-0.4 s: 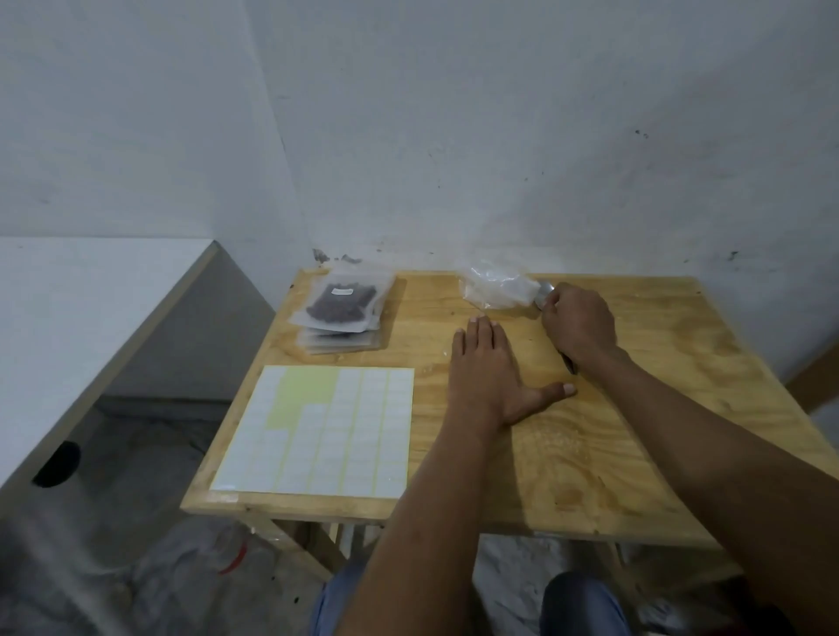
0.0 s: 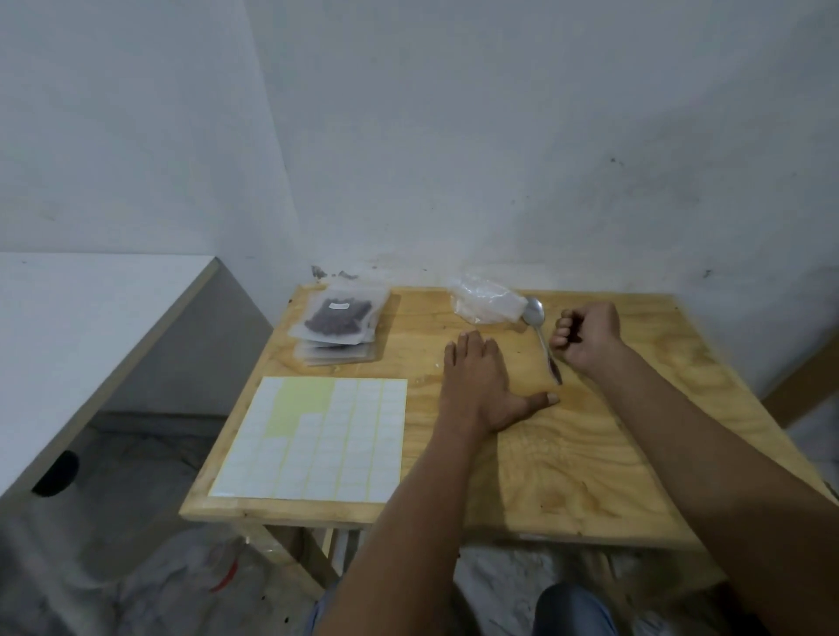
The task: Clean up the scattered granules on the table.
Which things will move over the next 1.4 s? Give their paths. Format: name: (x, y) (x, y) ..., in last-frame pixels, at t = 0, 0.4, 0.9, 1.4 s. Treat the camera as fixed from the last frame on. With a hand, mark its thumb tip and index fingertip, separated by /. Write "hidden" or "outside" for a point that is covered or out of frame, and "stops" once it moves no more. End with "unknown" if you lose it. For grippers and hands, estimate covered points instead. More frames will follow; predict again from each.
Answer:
clear plastic bag: (488, 299) (488, 299) (522, 274) outside
handful of dark granules: (574, 328) (592, 331) hidden hidden
left hand: (556, 391)/(489, 354) (507, 278)/(471, 258) (496, 278)/(483, 264) outside
right hand: (573, 325)/(571, 317) (577, 312)/(578, 314) (568, 328)/(588, 350) outside

